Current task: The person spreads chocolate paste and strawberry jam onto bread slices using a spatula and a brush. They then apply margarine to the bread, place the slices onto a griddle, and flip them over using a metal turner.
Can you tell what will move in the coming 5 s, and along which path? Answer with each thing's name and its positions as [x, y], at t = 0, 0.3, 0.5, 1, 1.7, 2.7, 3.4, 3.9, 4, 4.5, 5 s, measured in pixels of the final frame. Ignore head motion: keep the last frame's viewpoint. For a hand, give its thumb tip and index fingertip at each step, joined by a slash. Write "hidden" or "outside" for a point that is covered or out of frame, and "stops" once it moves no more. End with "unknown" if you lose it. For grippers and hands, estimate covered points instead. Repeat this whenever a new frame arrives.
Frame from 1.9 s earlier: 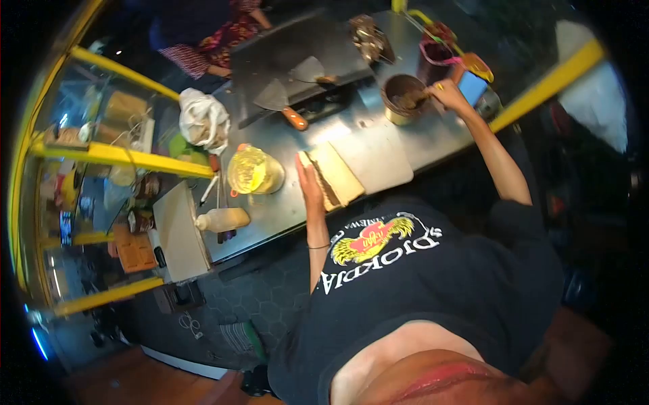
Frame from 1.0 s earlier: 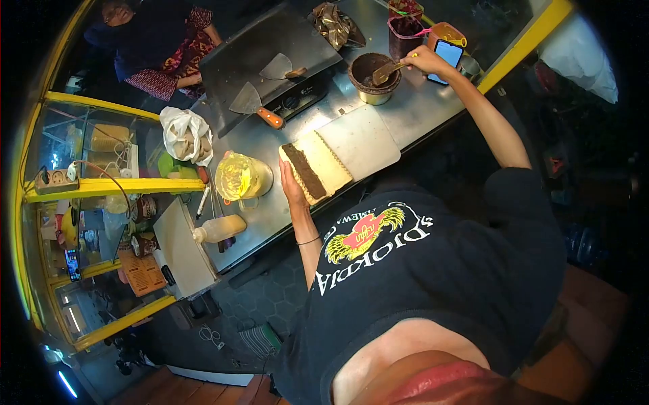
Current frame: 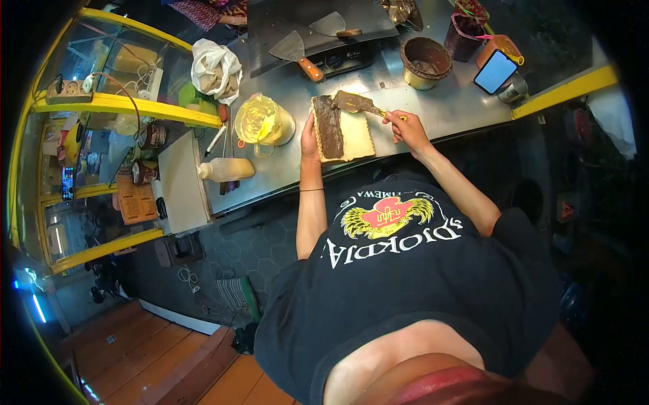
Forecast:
yellow chocolate-coated spatula: [365, 105] [357, 102] [350, 105] [355, 98] [362, 99] [365, 96] [355, 100] [365, 113] [367, 97] [359, 139] [362, 146]
left hand: [310, 112]/[328, 103] [309, 110]/[327, 102] [313, 110]/[329, 102] [309, 117]/[323, 105] [311, 125]/[325, 113] stops
right hand: [388, 112]/[385, 123] [383, 110]/[380, 110] [381, 114]/[378, 106] [382, 100]/[376, 95] [383, 100]/[379, 99] [385, 97]/[381, 97] [384, 102]/[382, 103] [388, 108]/[384, 110] [387, 91]/[383, 94] [385, 131]/[381, 132] [388, 139]/[384, 138]

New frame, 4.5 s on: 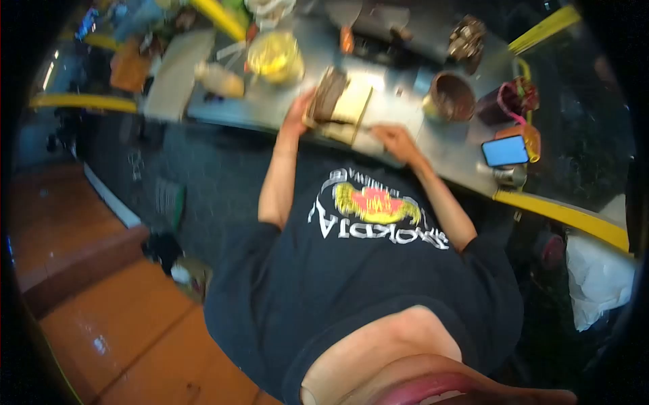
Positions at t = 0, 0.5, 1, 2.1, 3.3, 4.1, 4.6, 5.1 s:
yellow chocolate-coated spatula: [347, 124] [348, 132] [358, 132] [367, 122] [355, 115] [358, 124] [373, 92] [360, 108]
right hand: [374, 132]/[370, 130] [371, 139]/[369, 136] [386, 142]/[381, 135] [391, 130]/[388, 124] [377, 123]/[372, 120] [378, 131]/[375, 135] [388, 105]/[385, 102] [379, 122]/[377, 117]

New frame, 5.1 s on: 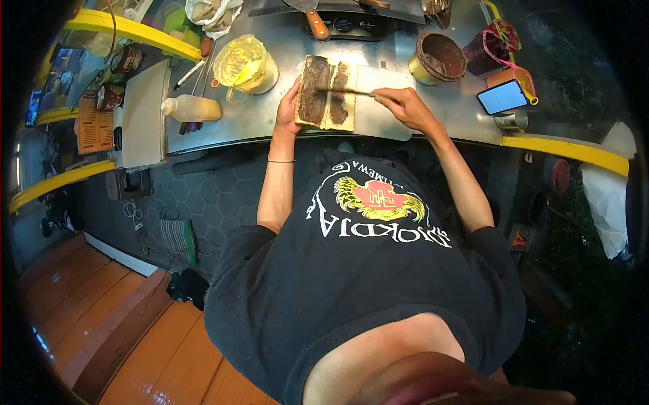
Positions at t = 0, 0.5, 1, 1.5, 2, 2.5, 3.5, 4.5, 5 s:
ridged bread loaf: [327, 93] [327, 93] [343, 94] [329, 94] [352, 104] [361, 96] [360, 80] [331, 91] [333, 90]
yellow chocolate-coated spatula: [350, 91] [363, 95] [451, 71] [459, 70] stops
green plastic spatula: [501, 34] [501, 34] [501, 34] [501, 34] [501, 34] [506, 38] [514, 45] [530, 48] [434, 61]
left hand: [298, 79]/[313, 69] [300, 79]/[315, 72] [335, 77]/[330, 65] [310, 79]/[326, 84] [352, 93]/[347, 75] [363, 109]/[353, 76] [369, 91]/[354, 63] [303, 86]/[314, 77] [303, 79]/[319, 72]
right hand: [378, 102]/[373, 96] [393, 99]/[390, 92] [478, 75]/[479, 75] [346, 100]/[342, 105] [384, 103]/[368, 80] [500, 27]/[508, 27] [525, 52]/[522, 50] [539, 61]/[530, 57] [461, 86]/[448, 86]

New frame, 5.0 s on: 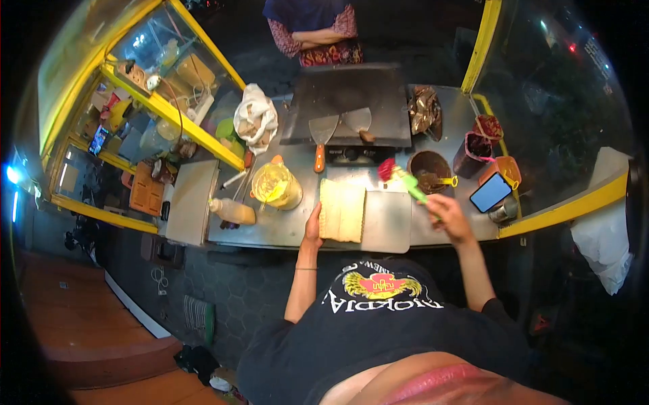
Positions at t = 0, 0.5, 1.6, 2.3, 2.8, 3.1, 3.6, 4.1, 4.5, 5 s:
green plastic spatula: [409, 182] [361, 206] [356, 198] [354, 248] [359, 243] [353, 251] [364, 233] [365, 200] [363, 222] [354, 243]
left hand: [319, 201]/[332, 196] [328, 202]/[336, 191] [319, 203]/[329, 191] [322, 200]/[331, 191] [321, 201]/[332, 192] [321, 202]/[336, 195] [320, 199]/[332, 190] [329, 192]/[331, 179] [325, 195]/[338, 190] [319, 204]/[331, 195]
right hand: [429, 199]/[420, 201] [373, 217]/[372, 219] [377, 210]/[373, 201] [373, 262]/[368, 253] [380, 253]/[376, 244] [371, 265]/[368, 255] [384, 250]/[383, 243] [376, 210]/[374, 205] [378, 236]/[378, 229] [377, 250]/[369, 241]

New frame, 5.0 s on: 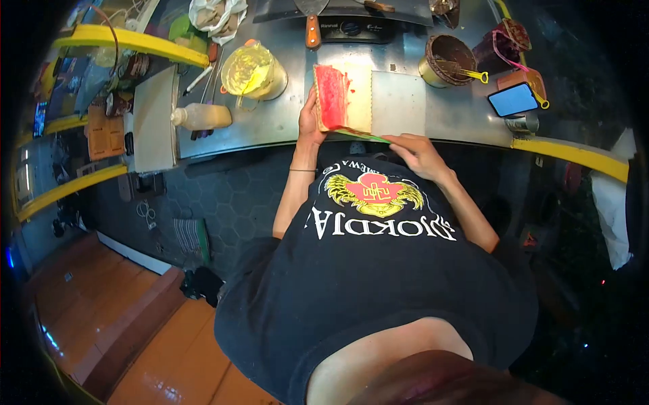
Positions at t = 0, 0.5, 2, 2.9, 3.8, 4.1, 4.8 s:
green plastic spatula: [363, 136] [368, 134] [401, 112] [556, 361] [380, 85] [378, 82] [377, 80]
left hand: [313, 89]/[326, 77] [316, 88]/[331, 76] [328, 70]/[338, 62] [327, 66]/[336, 59] [321, 67]/[328, 59] [350, 75]/[352, 62] [341, 72]/[339, 53]
right hand: [394, 146]/[384, 134] [396, 141]/[386, 131] [426, 129]/[417, 131] [534, 370]/[550, 357] [401, 98]/[392, 101] [394, 92]/[385, 95] [394, 94]/[389, 93]

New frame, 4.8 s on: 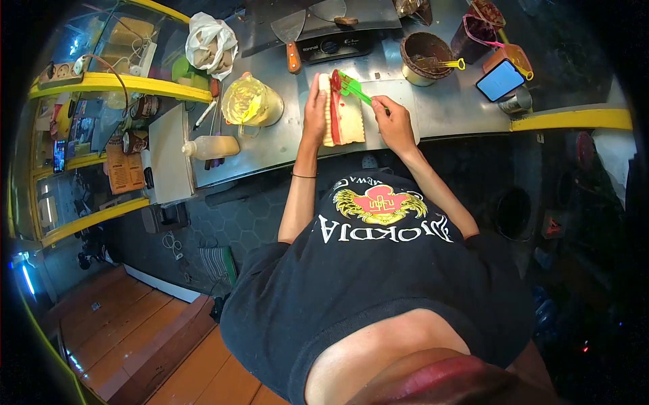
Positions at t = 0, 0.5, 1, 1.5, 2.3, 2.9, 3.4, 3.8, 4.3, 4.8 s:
green plastic spatula: [356, 90] [365, 89] [359, 91] [353, 126] [370, 91] [364, 130] [463, 47] [502, 19] stops
left hand: [324, 89]/[320, 72] [304, 98]/[313, 89] [306, 103]/[323, 94] [302, 107]/[315, 97] [307, 112]/[321, 102] [304, 107]/[312, 96] [322, 105]/[320, 91] [339, 103]/[333, 91] [355, 113]/[327, 86] [327, 121]/[322, 113]
right hand: [374, 99]/[371, 100] [387, 101]/[383, 101] [382, 105]/[380, 101] [380, 131]/[368, 122] [396, 105]/[388, 95] [394, 142]/[383, 133] [495, 73]/[486, 66] [515, 23]/[514, 27] [447, 95]/[433, 94] [364, 121]/[362, 114]

